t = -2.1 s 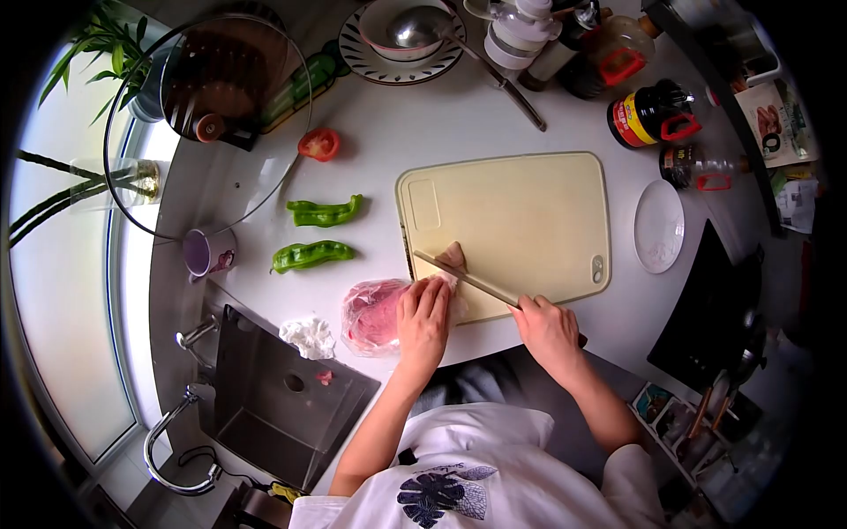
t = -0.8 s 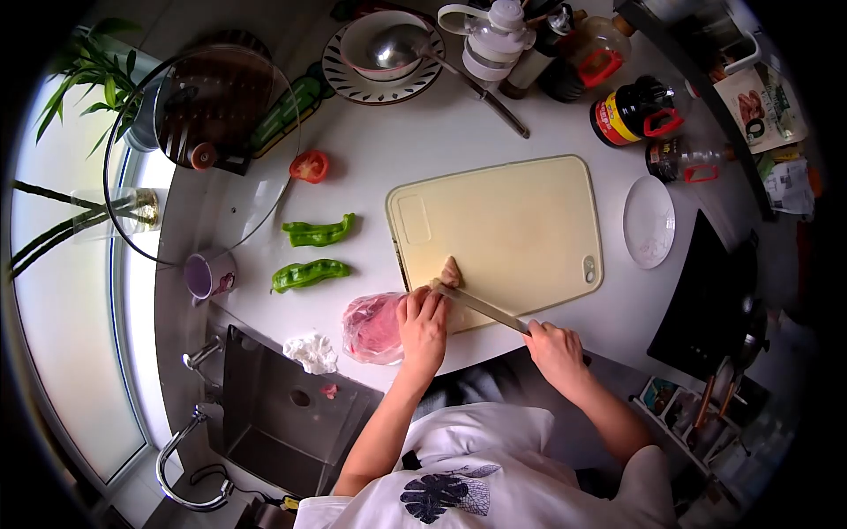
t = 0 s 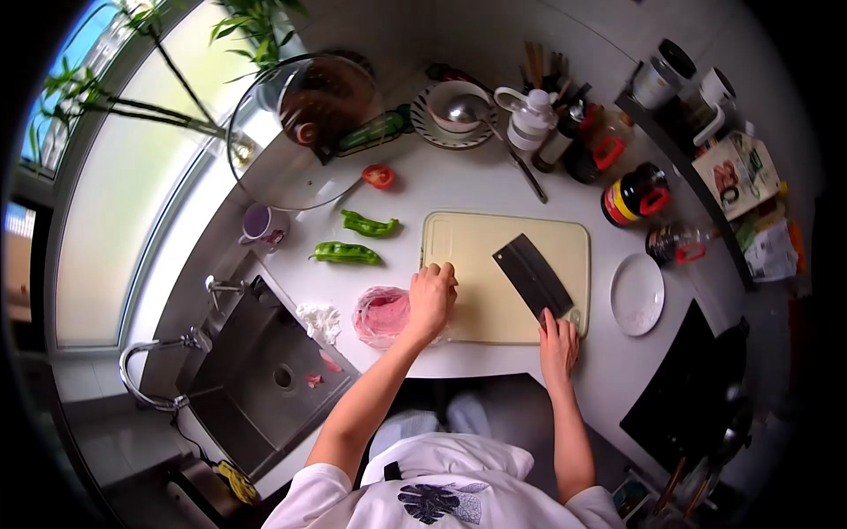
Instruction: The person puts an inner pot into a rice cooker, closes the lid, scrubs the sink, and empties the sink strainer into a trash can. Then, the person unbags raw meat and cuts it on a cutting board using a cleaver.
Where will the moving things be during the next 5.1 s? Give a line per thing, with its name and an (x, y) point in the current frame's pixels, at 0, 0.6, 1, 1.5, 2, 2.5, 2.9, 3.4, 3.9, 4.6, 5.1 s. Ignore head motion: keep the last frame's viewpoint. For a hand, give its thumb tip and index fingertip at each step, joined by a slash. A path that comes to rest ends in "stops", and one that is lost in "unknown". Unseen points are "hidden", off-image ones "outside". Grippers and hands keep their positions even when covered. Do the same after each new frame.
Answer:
large slab of raw pork: (386, 315) (386, 315) (386, 315) (386, 315) (386, 315) (399, 317) (392, 319) (389, 318) (397, 313) (401, 298) (467, 226)
clear plastic bag: (377, 317) (377, 317) (377, 317) (377, 317) (377, 317) (384, 317) (383, 325) (376, 334) (384, 345) (380, 337) (382, 328)
small white fat scrap: (359, 411) (310, 474) outside hidden hidden hidden hidden hidden hidden hidden hidden
left hand: (448, 287)/(447, 278) (315, 476)/(304, 471) outside outside (299, 465)/(296, 457) (389, 350)/(389, 332) (381, 381)/(379, 379) (372, 374)/(371, 372) (365, 370)/(358, 356) (358, 360)/(355, 355) (363, 358)/(357, 353)
right hand: (541, 330)/(548, 310) (372, 388)/(354, 374) (305, 516)/(288, 515) (307, 525)/(296, 522) (379, 445)/(373, 434) (416, 323)/(408, 317) (400, 337)/(387, 324) (393, 324)/(380, 313) (386, 313)/(376, 305) (398, 279)/(384, 281) (486, 214)/(459, 204)

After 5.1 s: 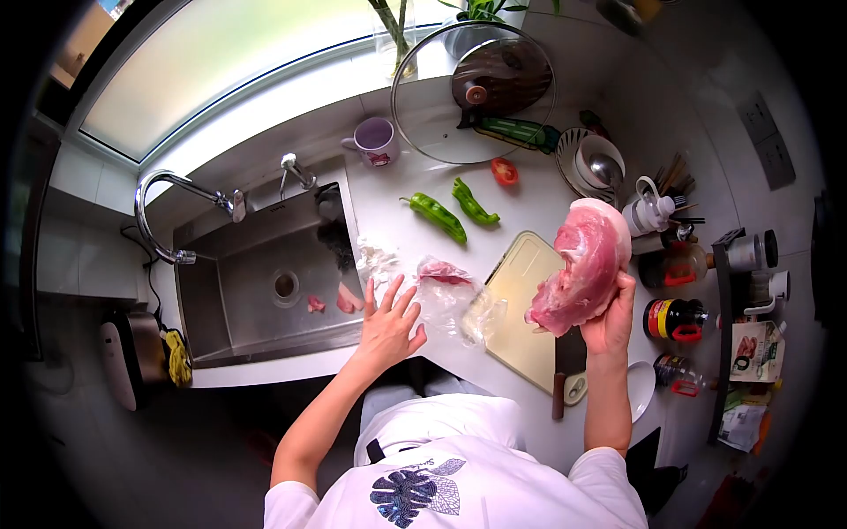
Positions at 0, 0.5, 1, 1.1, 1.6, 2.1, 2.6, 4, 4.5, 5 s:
cleaver with wooden handle: (569, 354) (569, 354) (569, 354) (569, 354) (569, 354) (569, 354) (569, 354) (569, 354) (569, 335) (573, 366)
large slab of raw pork: (582, 267) (580, 289) (536, 280) (522, 277) (481, 266) (495, 279) (509, 303) (524, 311) (531, 308) (534, 310)
clear plastic bag: (453, 304) (455, 302) (466, 301) (458, 295) (446, 275) (456, 266) (445, 292) (435, 290) stops
small strip of raw pork: (443, 272) (456, 269) (456, 268) (453, 269) (422, 310) (433, 277) (428, 263) stops
left hand: (418, 321)/(415, 313) (445, 272)/(449, 263) (451, 279)/(445, 269) (450, 282)/(441, 274) (427, 294)/(433, 264) (439, 285)/(422, 252) (423, 280)/(433, 255) (522, 355)/(525, 334) (520, 322)/(513, 310) (508, 318)/(524, 307)
right hand: (617, 271)/(600, 250) (618, 292)/(604, 271) (576, 280)/(558, 264) (560, 276)/(540, 260) (508, 263)/(494, 253) (525, 275)/(510, 264) (534, 302)/(512, 286) (537, 295)/(536, 289) (553, 386)/(573, 362) (581, 410)/(586, 399)

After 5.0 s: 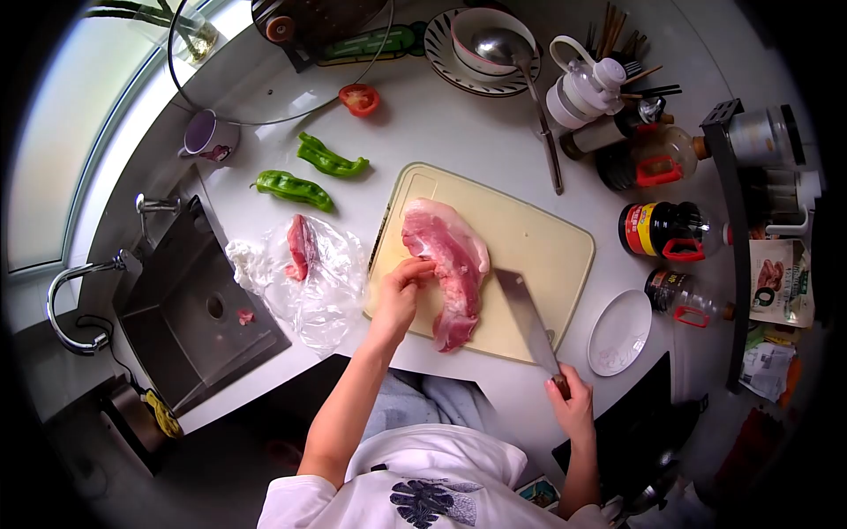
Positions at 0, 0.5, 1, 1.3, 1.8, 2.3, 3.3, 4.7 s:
cleaver with wooden handle: (529, 324) (471, 359) (542, 332) (539, 313) (508, 285) (486, 264) (507, 262) (537, 284)
left hand: (418, 287)/(435, 267) (402, 257)/(434, 247) (432, 284)/(446, 254) (459, 278)/(453, 272) (447, 267)/(445, 268) (438, 278)/(436, 276) (443, 287)/(436, 281) (483, 326)/(471, 303)
right hand: (548, 385)/(552, 367) (506, 416)/(511, 395) (546, 398)/(548, 398) (546, 375)/(545, 380) (527, 347)/(527, 351) (512, 326)/(515, 331) (526, 325)/(526, 331) (546, 345)/(546, 348)

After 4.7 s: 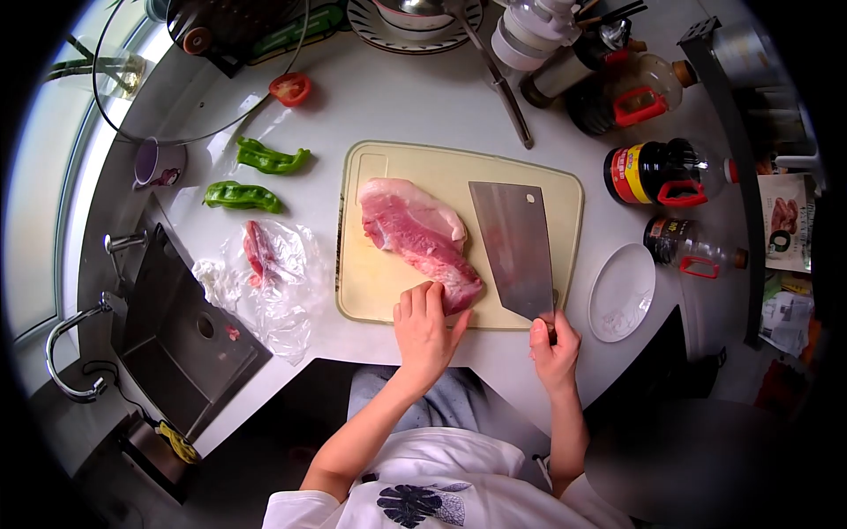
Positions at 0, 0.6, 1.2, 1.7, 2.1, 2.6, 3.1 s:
cleaver with wooden handle: (516, 254) (462, 281) (430, 287) (417, 306) (419, 307) (403, 287) (410, 300)
large slab of raw pork: (421, 241) (404, 246) (411, 238) stops
left hand: (462, 309)/(443, 286) (363, 308)/(348, 285) (402, 319)/(405, 301) stops
right hand: (536, 321)/(538, 324) (504, 337)/(507, 333) (478, 339)/(482, 331) (460, 358)/(463, 347) (461, 358)/(465, 348) (447, 340)/(455, 339) (455, 354)/(465, 350)

